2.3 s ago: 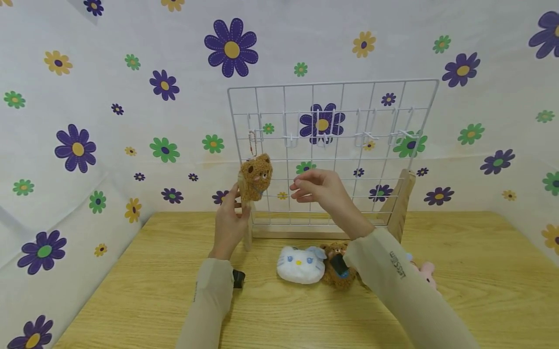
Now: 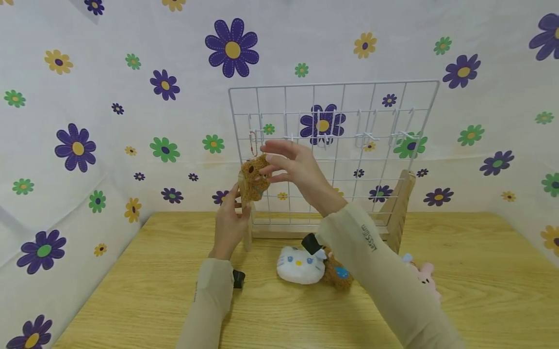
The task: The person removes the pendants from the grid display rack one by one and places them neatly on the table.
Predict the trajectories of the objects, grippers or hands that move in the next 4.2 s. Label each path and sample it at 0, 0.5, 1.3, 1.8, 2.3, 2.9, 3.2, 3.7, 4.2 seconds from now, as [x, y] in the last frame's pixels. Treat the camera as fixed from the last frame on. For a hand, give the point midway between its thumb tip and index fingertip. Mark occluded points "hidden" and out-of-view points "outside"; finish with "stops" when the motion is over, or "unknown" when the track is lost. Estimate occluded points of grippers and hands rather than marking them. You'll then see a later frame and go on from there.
brown plush bear pendant: [254, 178] [253, 180] [251, 183] [250, 185] [256, 202] [262, 210] [270, 213] [274, 214] [268, 216]
right hand: [269, 150] [260, 150] [254, 150] [254, 149] [255, 160] [261, 172] [265, 176] [269, 177] [267, 181]

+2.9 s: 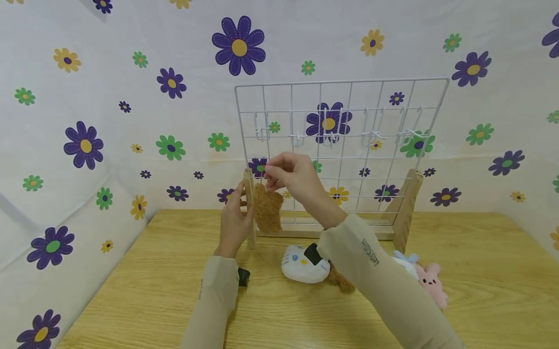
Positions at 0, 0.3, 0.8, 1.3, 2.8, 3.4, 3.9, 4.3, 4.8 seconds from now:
brown plush bear pendant: [267, 208] [275, 212] [279, 213] [273, 215] [275, 225] [273, 236] [269, 246] [267, 253] [263, 267]
right hand: [267, 171] [271, 174] [275, 175] [273, 180] [273, 191] [271, 202] [269, 212] [267, 219] [263, 229]

